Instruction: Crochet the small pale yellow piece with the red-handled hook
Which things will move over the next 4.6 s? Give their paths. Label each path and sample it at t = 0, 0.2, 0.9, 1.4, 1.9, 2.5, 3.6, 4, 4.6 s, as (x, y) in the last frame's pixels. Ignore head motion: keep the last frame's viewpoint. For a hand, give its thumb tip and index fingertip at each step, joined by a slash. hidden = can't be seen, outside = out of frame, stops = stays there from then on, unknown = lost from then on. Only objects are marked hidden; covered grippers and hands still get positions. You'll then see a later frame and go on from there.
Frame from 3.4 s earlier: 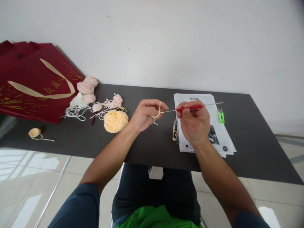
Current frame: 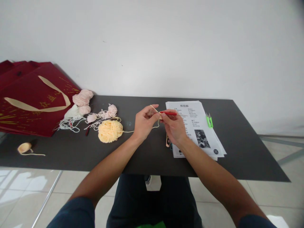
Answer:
left hand: (161, 114)/(159, 106) (157, 113)/(156, 106) (158, 116)/(159, 108) (161, 118)/(159, 108) (162, 118)/(159, 108) (160, 118)/(158, 109) (160, 117)/(160, 111) (161, 117)/(159, 111) (160, 117)/(157, 112)
right hand: (162, 113)/(165, 112) (162, 112)/(161, 112) (157, 118)/(158, 114) (160, 117)/(158, 118) (159, 116)/(158, 115) (160, 117)/(158, 118) stops

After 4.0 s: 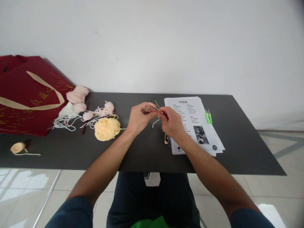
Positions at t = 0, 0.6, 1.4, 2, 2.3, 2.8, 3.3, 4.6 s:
left hand: (159, 114)/(157, 108) (158, 114)/(155, 109) (156, 113)/(154, 106) (158, 116)/(155, 111) (158, 116)/(154, 111) (158, 115)/(151, 111) (155, 116)/(149, 110) (156, 111)/(154, 100)
right hand: (160, 113)/(158, 114) (159, 114)/(157, 115) (158, 114)/(157, 112) (158, 114)/(159, 114) (158, 115)/(159, 114) (157, 115)/(159, 114) stops

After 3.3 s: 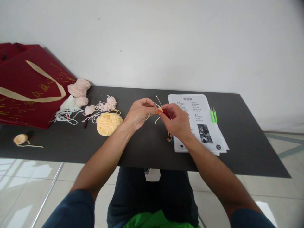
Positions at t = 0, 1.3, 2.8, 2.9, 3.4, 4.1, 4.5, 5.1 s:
red-handled crochet hook: (166, 111) (164, 111) (170, 105) (172, 104) (182, 103) (181, 107) (175, 115) (174, 113)
small pale yellow crochet piece: (160, 111) (157, 108) (158, 108) (157, 107) (155, 107) (153, 105) (151, 102) (150, 102)
left hand: (159, 112)/(153, 106) (160, 107)/(159, 95) (161, 108)/(161, 96) (159, 107)/(159, 95) (159, 106)/(157, 95) (155, 105)/(154, 95) (152, 101)/(149, 94) (149, 103)/(151, 98)
right hand: (158, 113)/(160, 110) (159, 111)/(162, 106) (169, 103)/(167, 105) (170, 101)/(170, 104) (179, 101)/(179, 103) (174, 106)/(176, 106) (167, 113)/(166, 110) (166, 114)/(165, 107)

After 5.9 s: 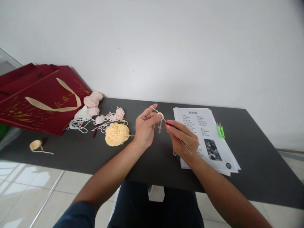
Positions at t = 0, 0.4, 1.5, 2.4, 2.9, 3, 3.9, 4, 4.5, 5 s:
red-handled crochet hook: (175, 132) (180, 128) (179, 126) (188, 121) (188, 122) (185, 119) (183, 119) (183, 119) (185, 119) (186, 121)
small pale yellow crochet piece: (161, 116) (161, 117) (162, 116) (161, 122) (160, 125) (162, 122) (160, 119) (160, 119) (160, 120) (159, 123)
left hand: (163, 115)/(158, 105) (162, 117)/(158, 105) (162, 115)/(159, 105) (163, 121)/(160, 106) (163, 123)/(164, 109) (165, 122)/(164, 112) (165, 119)/(161, 105) (165, 120)/(160, 105) (165, 120)/(161, 104) (162, 123)/(165, 108)
right hand: (168, 132)/(166, 127) (177, 128)/(171, 122) (172, 127)/(173, 122) (182, 119)/(182, 120) (184, 120)/(184, 121) (182, 118)/(181, 119) (181, 116)/(179, 118) (182, 116)/(180, 118) (183, 118)/(183, 118) (182, 121)/(183, 120)

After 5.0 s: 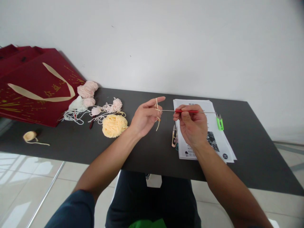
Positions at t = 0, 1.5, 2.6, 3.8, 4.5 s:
red-handled crochet hook: (187, 111) (181, 110) (178, 111) (178, 112) (178, 117)
small pale yellow crochet piece: (159, 114) (164, 112) (164, 113) (165, 112) (162, 109)
left hand: (161, 114)/(165, 98) (168, 112)/(167, 105) (168, 114)/(162, 93) (168, 112)/(163, 95) (165, 106)/(160, 95)
right hand: (183, 112)/(184, 110) (181, 106)/(179, 108) (176, 109)/(175, 110) (177, 109)/(176, 109) (171, 116)/(171, 111)

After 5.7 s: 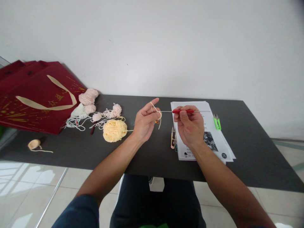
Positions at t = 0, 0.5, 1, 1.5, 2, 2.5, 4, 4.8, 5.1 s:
red-handled crochet hook: (183, 111) (185, 113) (184, 114) (177, 111) (175, 113) (175, 113) (181, 120) (168, 125) (172, 121)
small pale yellow crochet piece: (159, 115) (156, 117) (154, 120) (159, 113) (161, 115) (161, 115) (157, 115) (155, 110) (156, 109)
left hand: (162, 114)/(159, 100) (159, 116)/(160, 102) (156, 119)/(162, 109) (162, 114)/(161, 107) (164, 115)/(162, 101) (164, 117)/(162, 103) (159, 114)/(157, 103) (157, 108)/(152, 101) (157, 109)/(155, 99)
right hand: (181, 110)/(183, 110) (181, 112)/(184, 112) (181, 114)/(183, 113) (178, 110)/(177, 110) (174, 112)/(173, 111) (175, 112)/(174, 112) (176, 120)/(176, 119) (165, 127)/(161, 121) (166, 123)/(165, 120)

